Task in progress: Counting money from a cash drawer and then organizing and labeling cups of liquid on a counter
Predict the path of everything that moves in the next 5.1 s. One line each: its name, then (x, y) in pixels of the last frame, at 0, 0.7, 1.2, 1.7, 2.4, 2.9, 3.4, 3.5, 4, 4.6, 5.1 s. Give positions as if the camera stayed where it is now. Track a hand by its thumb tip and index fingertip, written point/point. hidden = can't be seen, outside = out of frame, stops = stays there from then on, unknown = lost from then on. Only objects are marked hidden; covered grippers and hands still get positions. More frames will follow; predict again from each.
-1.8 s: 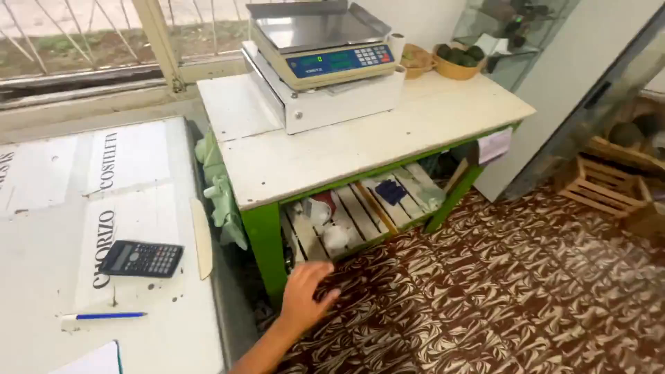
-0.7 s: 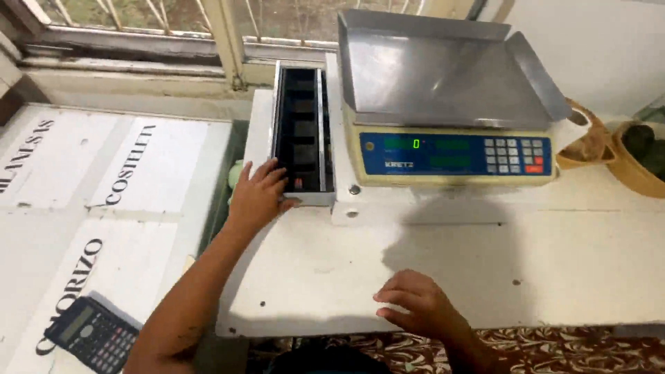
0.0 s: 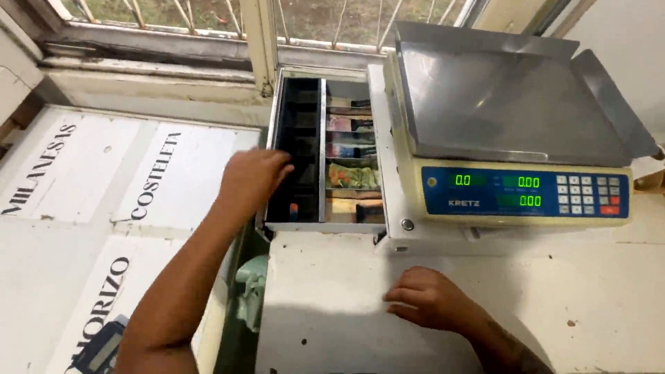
black coin tray: (298, 149) (296, 116) (357, 146) stops
stack of banknotes: hidden hidden (303, 199) (303, 199) (301, 197) (294, 133) (345, 259) (357, 308) stops
left hand: (292, 167)/(287, 161) (289, 125)/(295, 119) (354, 152)/(353, 153) (308, 185)/(304, 160) (300, 188)/(315, 160) (281, 115)/(292, 103) (327, 231)/(333, 218) (343, 281)/(350, 263) (302, 198)/(298, 196) (314, 199)/(323, 183) (307, 181)/(311, 183)
right hand: (385, 309)/(387, 301) (370, 297)/(373, 296) (372, 305)/(374, 300) (370, 309)/(371, 304) (369, 308)/(370, 302) (371, 309)/(372, 304) (406, 287)/(388, 280) (426, 276)/(376, 263) (354, 313)/(351, 296) stops

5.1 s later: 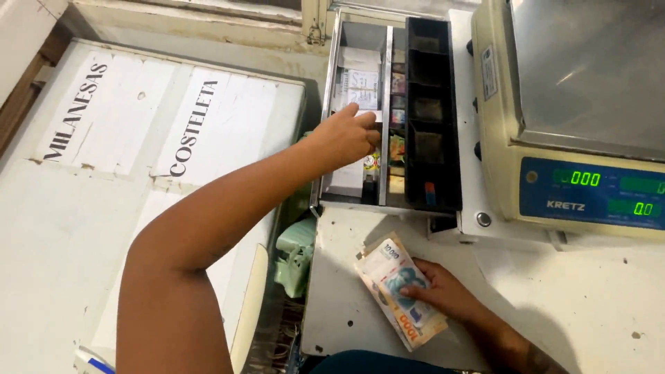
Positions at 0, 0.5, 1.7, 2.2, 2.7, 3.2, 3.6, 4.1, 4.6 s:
stack of banknotes: (402, 291) (402, 291) (401, 295) (401, 297) (402, 296) (403, 295) (420, 289) (354, 140) (351, 163)
round yellow sticker: hidden hidden hidden hidden hidden hidden hidden (282, 187) (283, 205)
left hand: (358, 148)/(362, 151) (362, 166)/(355, 157) (360, 158)/(353, 160) (360, 156)/(365, 148) (362, 167)/(367, 151) (365, 166)/(370, 155) (406, 117)/(397, 106) (297, 170)/(288, 148) (270, 178)/(284, 186)
right hand: (400, 291)/(393, 271) (401, 291)/(393, 276) (401, 295)/(390, 274) (399, 295)/(391, 274) (401, 292)/(392, 270) (400, 291)/(392, 271) (413, 284)/(409, 252) (352, 128)/(372, 105) (358, 143)/(370, 126)

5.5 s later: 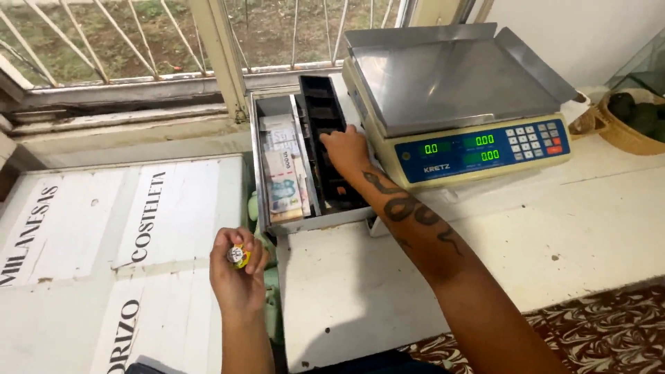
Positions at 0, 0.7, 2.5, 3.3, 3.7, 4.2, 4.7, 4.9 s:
black coin tray: (328, 140) (282, 155) hidden hidden hidden hidden hidden hidden
round yellow sticker: (238, 256) (208, 282) outside outside hidden hidden hidden hidden
left hand: (226, 236)/(237, 247) (193, 265)/(205, 274) outside outside unknown
right hand: (340, 144)/(331, 147) (292, 164)/(284, 166) outside outside unknown

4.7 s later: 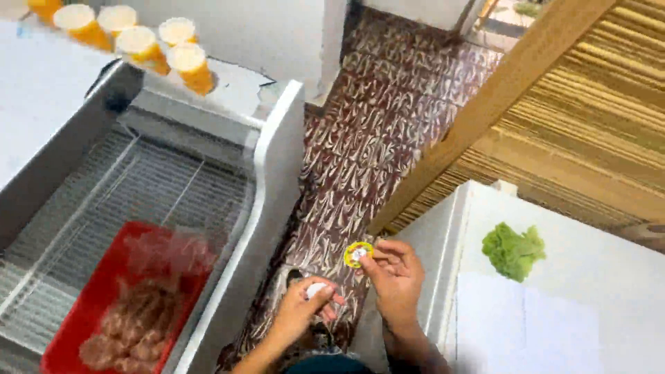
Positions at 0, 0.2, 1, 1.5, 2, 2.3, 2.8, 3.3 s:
round yellow sticker: (317, 291) (312, 239) (303, 124) (308, 56) (277, 12) (248, 21) hidden hidden
round yellow sticker: (359, 255) (361, 207) (313, 68) (318, 29) outside outside outside outside
left hand: (332, 288)/(338, 289) (319, 233)/(329, 241) (312, 113)/(315, 122) (303, 49)/(310, 50) (271, 2)/(272, 7) (244, 15)/(245, 20) outside/(208, 4) (171, 12)/(171, 17)
right hand: (362, 258)/(378, 246) (364, 210)/(374, 195) (311, 71)/(311, 64) (318, 23)/(311, 27) outside outside outside outside

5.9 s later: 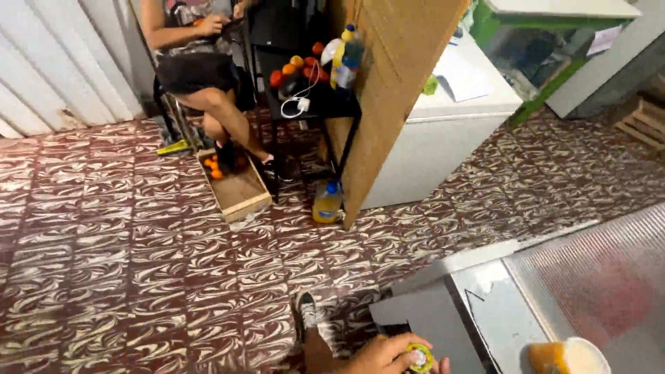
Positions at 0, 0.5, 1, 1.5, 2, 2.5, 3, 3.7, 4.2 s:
round yellow sticker: (418, 358) (248, 253) (126, 178) outside outside outside outside outside outside

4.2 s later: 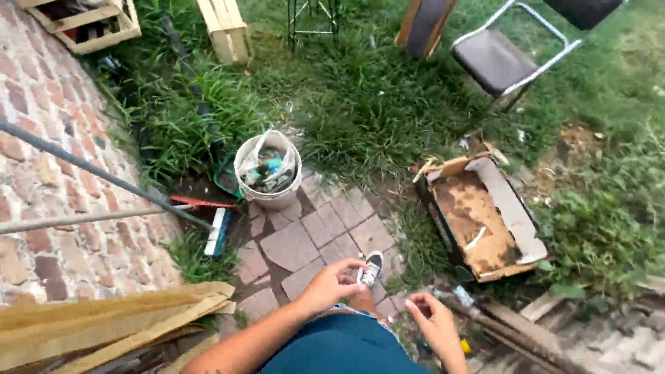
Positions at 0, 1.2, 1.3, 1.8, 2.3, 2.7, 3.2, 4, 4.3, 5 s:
round yellow sticker: (359, 275) (371, 62) (363, 55) outside outside outside outside outside outside hidden
left hand: (365, 289)/(369, 269) (367, 51)/(376, 56) (360, 47)/(370, 52) outside outside outside outside outside outside (399, 24)/(389, 16)
right hand: (408, 303)/(408, 305) (444, 48)/(445, 50) (440, 39)/(441, 40) outside outside outside outside outside outside (353, 22)/(350, 29)

